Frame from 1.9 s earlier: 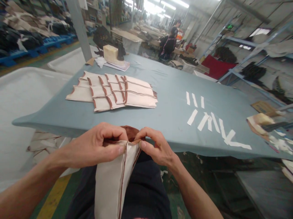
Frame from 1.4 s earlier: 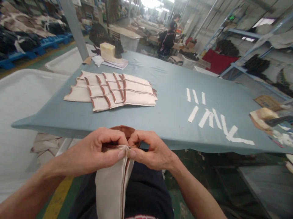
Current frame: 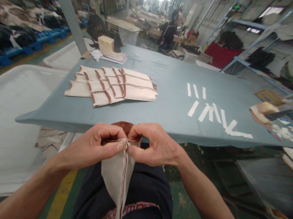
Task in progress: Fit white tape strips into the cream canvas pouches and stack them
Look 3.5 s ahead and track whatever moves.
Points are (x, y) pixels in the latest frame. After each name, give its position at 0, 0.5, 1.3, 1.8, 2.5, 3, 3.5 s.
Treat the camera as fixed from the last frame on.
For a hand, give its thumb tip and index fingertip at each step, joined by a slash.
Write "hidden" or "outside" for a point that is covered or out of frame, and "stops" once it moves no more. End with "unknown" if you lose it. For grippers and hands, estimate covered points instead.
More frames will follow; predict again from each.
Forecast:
cream canvas pouch with brown trim: (118, 168) (121, 165) (120, 167) (123, 168) (121, 174) (122, 167) (121, 159)
left hand: (128, 145)/(117, 154) (131, 143)/(119, 151) (125, 145)/(117, 154) (123, 140)/(120, 152) (120, 140)/(119, 152) (125, 142)/(118, 148) (125, 133)/(113, 140)
right hand: (127, 148)/(134, 147) (129, 147)/(135, 146) (130, 142)/(132, 149) (128, 141)/(131, 146) (134, 139)/(132, 148) (124, 142)/(132, 143) (120, 127)/(122, 130)

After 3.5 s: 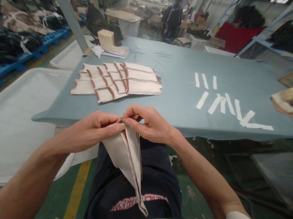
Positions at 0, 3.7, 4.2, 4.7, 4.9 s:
cream canvas pouch with brown trim: (125, 153) hidden hidden (144, 131) (143, 131)
white tape strip: (197, 80) (194, 79) (189, 83) (167, 111) (170, 115)
right hand: (122, 122)/(125, 125) (194, 82)/(199, 81) (184, 87)/(188, 86) (174, 119)/(172, 119) (175, 115)/(178, 114)

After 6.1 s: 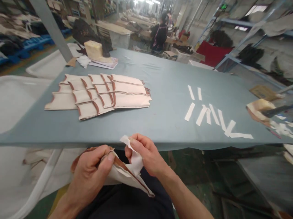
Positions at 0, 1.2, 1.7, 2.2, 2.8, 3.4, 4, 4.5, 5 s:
cream canvas pouch with brown trim: (117, 173) (112, 188) (106, 190) (105, 185) (102, 180) (100, 180) (100, 178) (101, 178) (103, 178)
white tape strip: (134, 157) (113, 170) (104, 177) (123, 168) (119, 178) (111, 170) (108, 165) (110, 163) (111, 161)
left hand: (112, 152)/(109, 169) (119, 162)/(122, 170) (116, 162)/(118, 171) unknown
right hand: (128, 139)/(130, 150) (103, 172)/(107, 166) (105, 170)/(105, 178) (127, 168)/(127, 175) (112, 169)/(119, 175) (106, 163)/(114, 168) (103, 159)/(112, 164) (105, 158)/(112, 163) (106, 156)/(109, 159)

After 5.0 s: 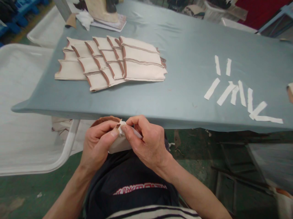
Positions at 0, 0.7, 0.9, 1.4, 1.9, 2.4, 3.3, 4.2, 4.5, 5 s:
cream canvas pouch with brown trim: (119, 142) (119, 134) (121, 137) (118, 153) (116, 146) (118, 162) (117, 161) (124, 165) (120, 166) (126, 168)
white tape strip: (125, 129) (123, 131) (126, 140) (129, 156) (124, 151) (129, 164) (125, 161) (133, 177) (129, 178) (134, 181)
left hand: (118, 127)/(122, 135) (116, 128)/(121, 133) (115, 132)/(122, 138) (117, 134)/(117, 143) (115, 132)/(116, 140) (117, 137)/(124, 150) (107, 138)/(119, 142) (117, 146)/(105, 157) (108, 160)/(108, 153) (133, 140)/(112, 157)
right hand: (121, 124)/(123, 128) (114, 126)/(124, 130) (116, 130)/(125, 133) (111, 132)/(128, 135) (113, 132)/(125, 132) (118, 141)/(118, 123) (122, 139)/(130, 140) (132, 156)/(135, 156) (128, 155)/(130, 158) (133, 153)/(144, 156)

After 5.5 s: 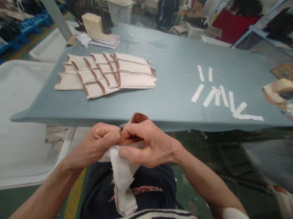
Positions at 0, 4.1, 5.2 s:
cream canvas pouch with brown trim: (70, 80) (79, 91) (108, 130)
left hand: (122, 131)/(105, 147) (65, 91)/(58, 90) unknown

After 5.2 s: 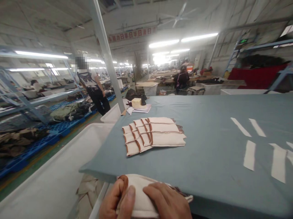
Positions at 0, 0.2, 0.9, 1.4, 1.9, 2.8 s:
cream canvas pouch with brown trim: (143, 195) (153, 198) outside outside outside outside
right hand: (145, 206)/(142, 191) (167, 208)/(162, 204) outside outside outside outside

